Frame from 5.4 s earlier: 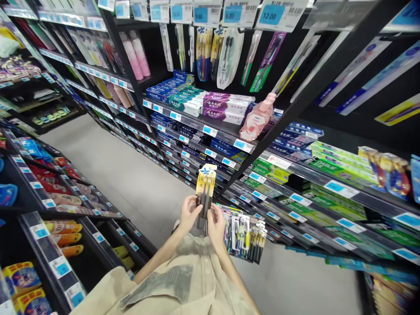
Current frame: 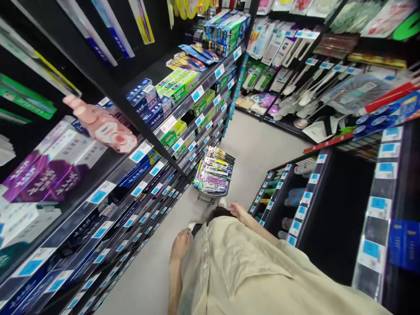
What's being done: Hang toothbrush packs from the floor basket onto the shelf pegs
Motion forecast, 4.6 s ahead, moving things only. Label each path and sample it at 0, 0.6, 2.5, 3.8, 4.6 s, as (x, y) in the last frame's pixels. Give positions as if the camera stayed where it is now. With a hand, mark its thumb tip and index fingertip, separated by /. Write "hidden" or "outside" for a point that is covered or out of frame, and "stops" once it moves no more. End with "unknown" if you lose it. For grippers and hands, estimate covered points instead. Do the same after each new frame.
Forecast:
green and blue single toothbrush pack: hidden hidden (220, 170) (220, 185) (187, 218)
left hand: (188, 235)/(191, 230) (222, 211)/(223, 209) (219, 215)/(219, 220) (222, 186)/(215, 184) (195, 227)/(188, 218)
right hand: (231, 200)/(229, 203) (243, 180)/(244, 181) (225, 172)/(226, 174) (228, 202)/(226, 201) (203, 229)/(200, 231)

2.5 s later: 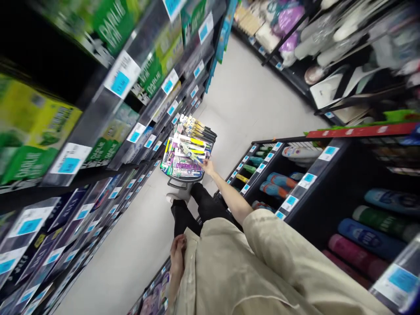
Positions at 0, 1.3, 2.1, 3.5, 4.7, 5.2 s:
green and blue single toothbrush pack: (193, 157) (177, 226) (109, 309) outside outside outside
left hand: (181, 236)/(183, 235) (175, 247)/(168, 226) outside/(113, 302) outside outside outside
right hand: (199, 160)/(200, 163) (189, 243)/(187, 236) outside/(141, 300) outside outside outside

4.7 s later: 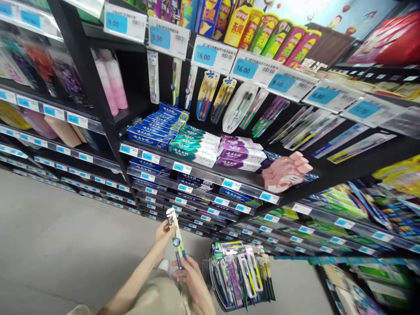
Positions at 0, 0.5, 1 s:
green and blue single toothbrush pack: (176, 238) (175, 238) (164, 206)
left hand: (178, 227)/(175, 224) (176, 226)/(173, 222) (166, 200)/(161, 197)
right hand: (182, 257)/(177, 258) (175, 264)/(175, 260) (176, 268)/(176, 264)

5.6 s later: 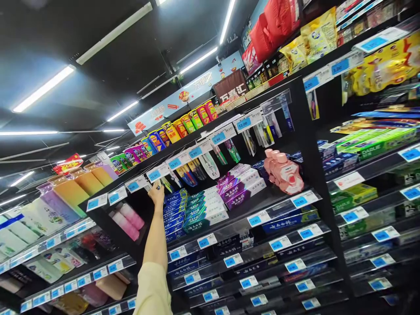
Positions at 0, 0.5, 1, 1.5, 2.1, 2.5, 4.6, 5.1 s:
left hand: (162, 185)/(157, 182) (168, 193)/(157, 187) unknown

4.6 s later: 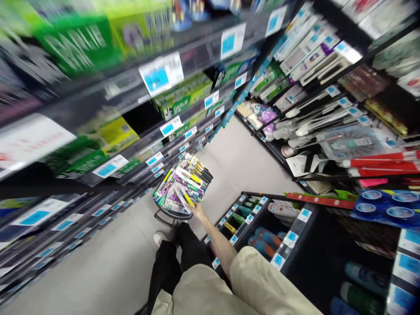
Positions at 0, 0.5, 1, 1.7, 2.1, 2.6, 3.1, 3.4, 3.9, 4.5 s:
white twin pack with yellow and grey toothbrushes: hidden hidden (153, 257) (115, 300) outside outside outside outside outside outside

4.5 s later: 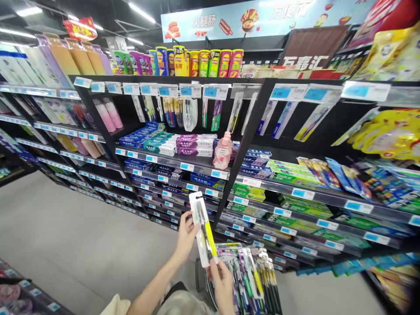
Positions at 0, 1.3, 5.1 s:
white twin pack with yellow and grey toothbrushes: (203, 228) (250, 233) (245, 121)
left hand: (201, 226)/(193, 215) (233, 126)/(234, 122) (239, 109)/(242, 99)
right hand: (211, 262)/(206, 268) (242, 249)/(240, 242) (248, 137)/(249, 139)

